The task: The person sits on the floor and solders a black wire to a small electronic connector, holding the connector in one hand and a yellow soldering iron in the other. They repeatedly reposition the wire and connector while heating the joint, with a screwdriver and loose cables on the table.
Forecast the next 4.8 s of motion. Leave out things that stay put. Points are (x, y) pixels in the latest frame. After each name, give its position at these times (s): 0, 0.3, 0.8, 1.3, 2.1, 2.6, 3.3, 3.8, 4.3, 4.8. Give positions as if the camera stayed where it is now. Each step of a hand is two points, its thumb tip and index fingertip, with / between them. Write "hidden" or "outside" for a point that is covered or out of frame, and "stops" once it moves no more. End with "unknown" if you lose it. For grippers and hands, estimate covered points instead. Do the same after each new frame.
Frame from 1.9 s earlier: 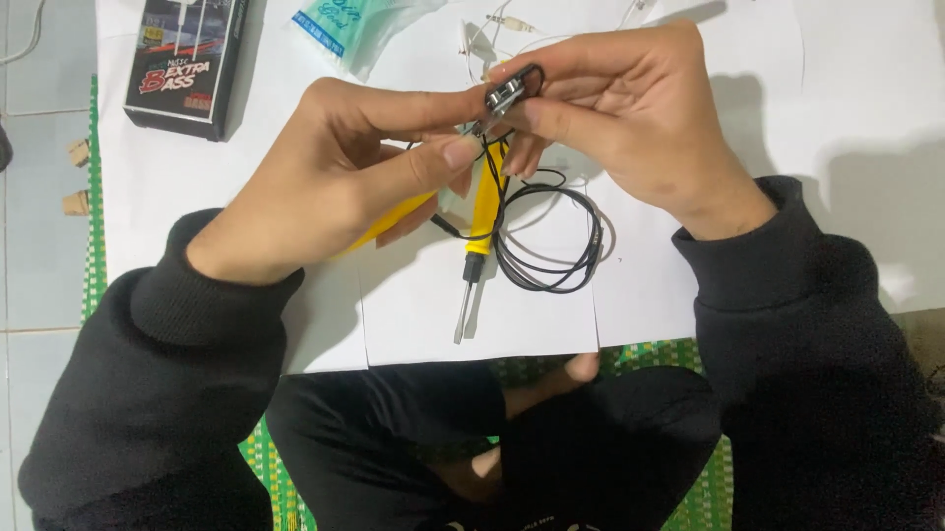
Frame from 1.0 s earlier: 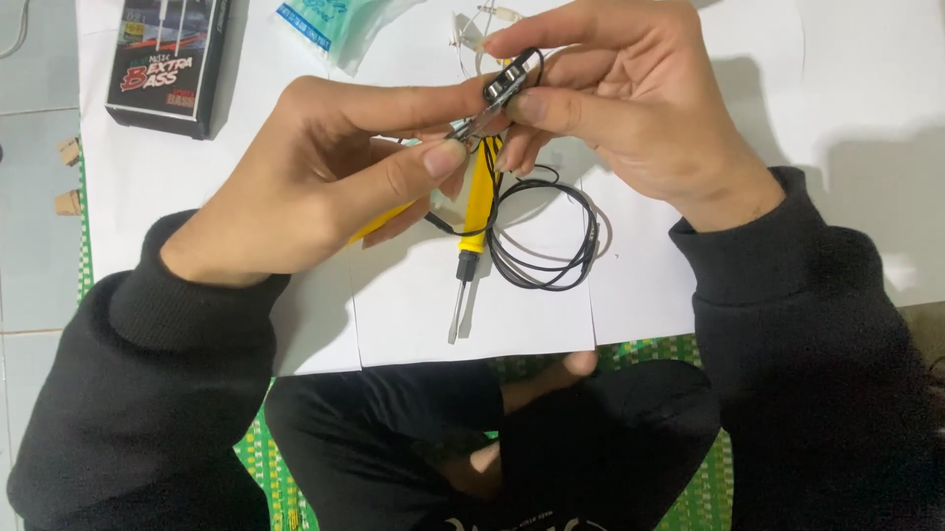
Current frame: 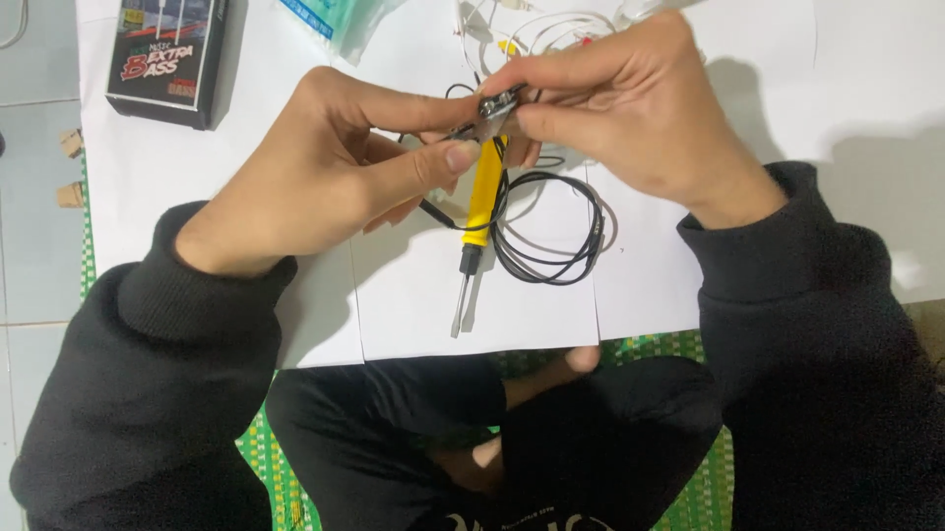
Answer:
yellow and black utility knife: (424, 143) (394, 195) (394, 197) (390, 195) (388, 220) (397, 219) (395, 213) (413, 179) (409, 181) (401, 190)
black wired earphone with shiny earbud: (499, 103) (492, 113) (490, 119) (497, 116) (516, 141) (518, 136) (499, 138) (491, 156) (494, 157) (503, 168)
left hand: (463, 166)/(484, 127) (463, 162)/(480, 138) (466, 164)/(477, 145) (460, 164)/(488, 141) (453, 194)/(499, 166) (456, 197)/(504, 156) (458, 192)/(484, 154) (463, 210)/(482, 168) (462, 220)/(481, 170) (452, 234)/(488, 182)
right hand: (520, 122)/(493, 79) (515, 131)/(481, 91) (508, 135)/(483, 97) (504, 138)/(492, 102) (526, 165)/(522, 134) (529, 159)/(534, 127) (512, 154)/(511, 133) (506, 169)/(486, 155) (516, 169)/(499, 149) (517, 185)/(512, 157)

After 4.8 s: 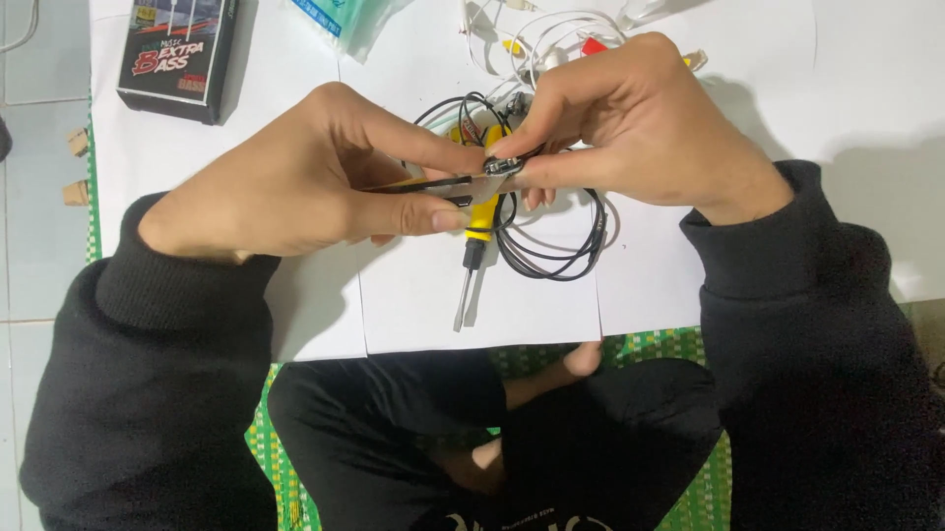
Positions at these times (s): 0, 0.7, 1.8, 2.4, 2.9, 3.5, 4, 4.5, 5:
yellow and black utility knife: (399, 189) (403, 191) (409, 172) (406, 178) (402, 189) (398, 200) (397, 199) (394, 191) (395, 185)
black wired earphone with shiny earbud: (503, 165) (507, 168) (492, 143) (498, 149) (509, 161) (519, 187) (518, 185) (508, 169) (499, 161)
left hand: (451, 234)/(488, 180) (451, 232)/(492, 184) (462, 204)/(477, 155) (458, 207)/(483, 158) (459, 221)/(495, 172) (455, 237)/(503, 204) (456, 237)/(504, 199) (461, 225)/(496, 178) (467, 215)/(495, 167)
right hand: (517, 183)/(513, 155) (521, 183)/(515, 157) (508, 149)/(498, 142) (512, 156)/(505, 142) (528, 174)/(520, 151) (536, 205)/(532, 179) (537, 200)/(537, 176) (523, 188)/(519, 160) (511, 168)/(519, 165)

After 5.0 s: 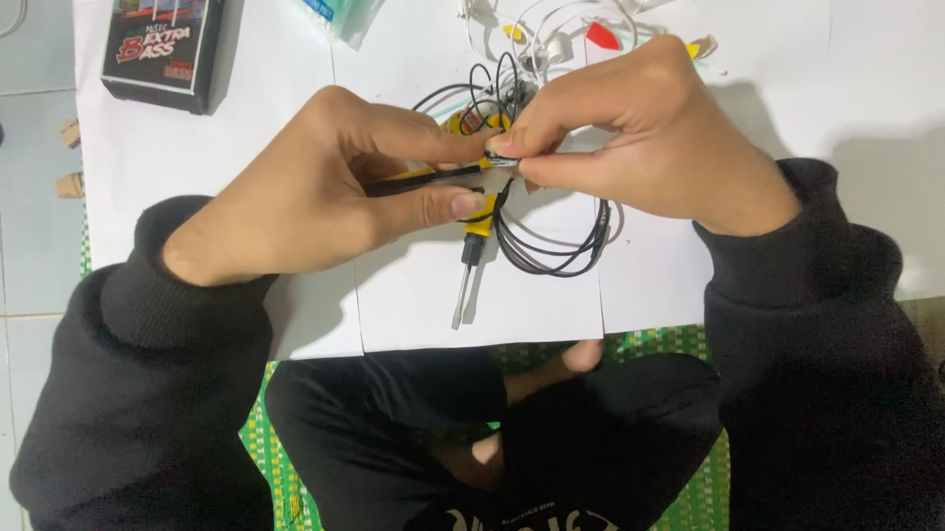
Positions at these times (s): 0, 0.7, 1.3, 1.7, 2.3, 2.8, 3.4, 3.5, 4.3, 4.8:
yellow and black utility knife: (396, 183) (393, 184) (390, 197) (389, 207) (388, 203) (386, 194) (393, 180) (393, 177) (397, 171) (412, 168)
black wired earphone with shiny earbud: (502, 158) (501, 157) (514, 178) (522, 195) (517, 189) (501, 176) (499, 148) (498, 142) (533, 109) (532, 109)
left hand: (469, 215)/(498, 165) (469, 214)/(499, 162) (456, 237)/(502, 188) (453, 249)/(507, 211) (446, 243)/(499, 197) (459, 238)/(495, 183) (475, 206)/(498, 150) (476, 201)/(492, 141) (455, 176)/(487, 81) (457, 164)/(494, 74)
right hand: (514, 165)/(523, 162) (514, 162)/(517, 154) (532, 193)/(532, 167) (541, 213)/(536, 183) (533, 207)/(536, 184) (518, 181)/(529, 176) (508, 151)/(518, 151) (507, 143)/(521, 151) (538, 110)/(517, 78) (508, 162)/(506, 114)

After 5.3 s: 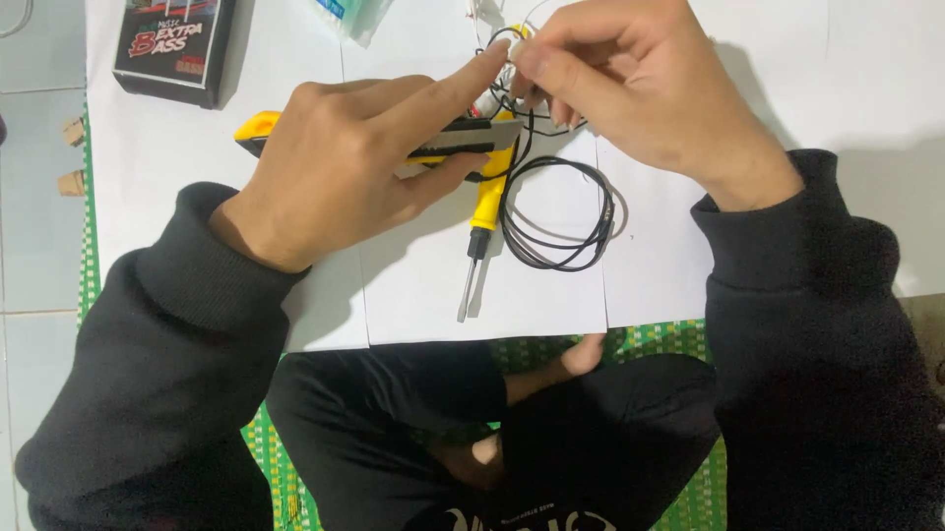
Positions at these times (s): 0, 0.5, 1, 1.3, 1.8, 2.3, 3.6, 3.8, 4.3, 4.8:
yellow and black utility knife: (413, 146) (414, 144) (437, 138) (437, 141) (419, 142) (423, 138) (406, 157) stops
black wired earphone with shiny earbud: (529, 89) (516, 82) (526, 94) (522, 91) (525, 80) (522, 73) (515, 98) (513, 100) stops
left hand: (456, 142)/(491, 44) (463, 140)/(485, 38) (459, 130)/(492, 44) (458, 133)/(493, 46) (458, 139)/(460, 96) (461, 129)/(460, 84) (477, 164)/(495, 100) (478, 166)/(490, 107) stops
right hand: (527, 72)/(513, 70) (516, 112)/(506, 95) (527, 90)/(509, 110) (533, 80)/(524, 86) (539, 86)/(516, 46) (536, 109)/(519, 48) (532, 124)/(521, 87) (530, 124)/(516, 91) (527, 126)/(514, 95) (531, 123)/(511, 98)

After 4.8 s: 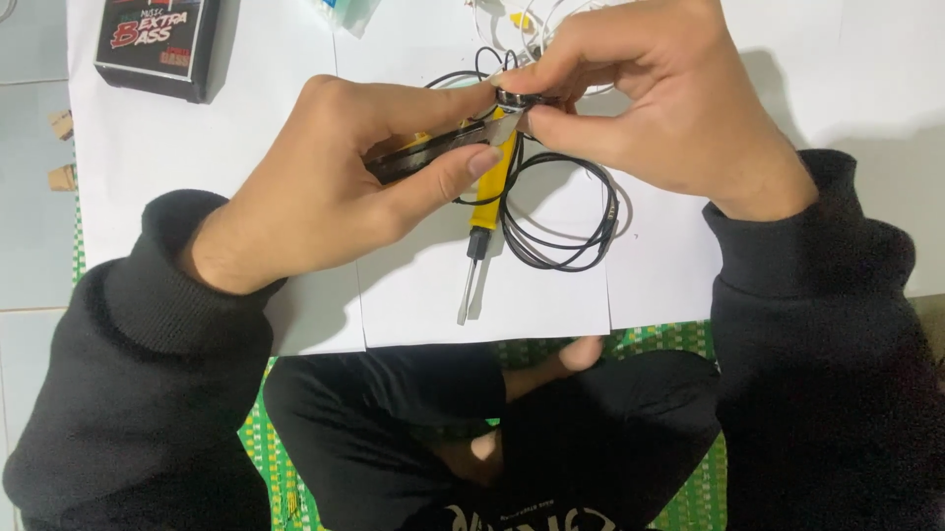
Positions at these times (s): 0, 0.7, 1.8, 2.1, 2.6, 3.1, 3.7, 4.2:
black wired earphone with shiny earbud: (517, 99) (523, 103) (519, 114) stops
left hand: (479, 165)/(490, 106) (469, 164)/(503, 103) (479, 176)/(502, 118) (474, 174)/(509, 123) (482, 191)/(510, 116) (487, 185)/(514, 121) (485, 183)/(515, 124) (487, 185)/(514, 129)
right hand: (533, 115)/(512, 89) (533, 121)/(533, 89) (528, 123)/(528, 106) (533, 129)/(539, 110) (535, 128)/(535, 105) stops

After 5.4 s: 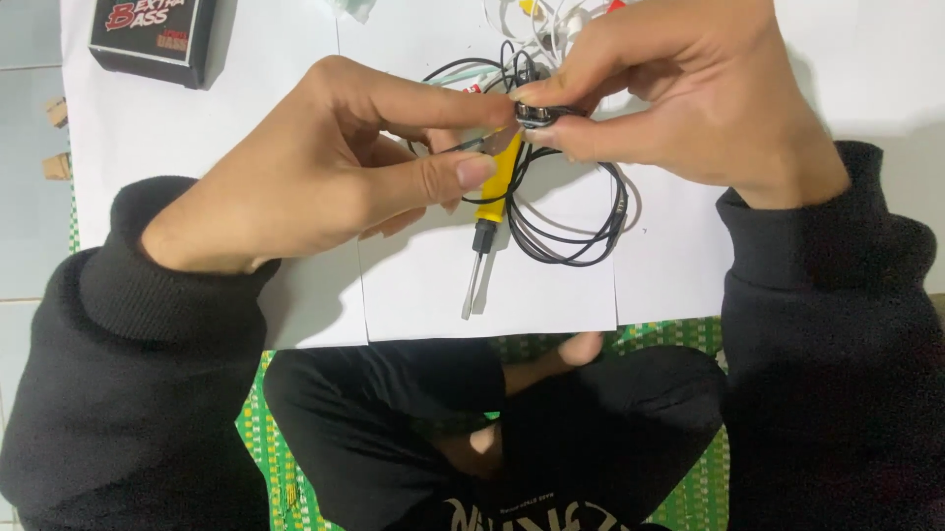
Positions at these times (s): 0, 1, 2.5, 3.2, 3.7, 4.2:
yellow and black utility knife: (455, 150) (438, 168) (459, 166) (444, 164) (446, 164) (454, 158)
black wired earphone with shiny earbud: (536, 114) (533, 120) (547, 133) (535, 124) (536, 124) (545, 124)
left hand: (477, 183)/(518, 132) (492, 200)/(521, 134) (483, 201)/(526, 155) (492, 200)/(524, 138) (494, 200)/(526, 138) (485, 195)/(521, 151)
right hand: (547, 130)/(552, 95) (540, 135)/(536, 105) (563, 158)/(560, 111) (545, 141)/(538, 111) (546, 139)/(543, 109) (558, 144)/(555, 107)

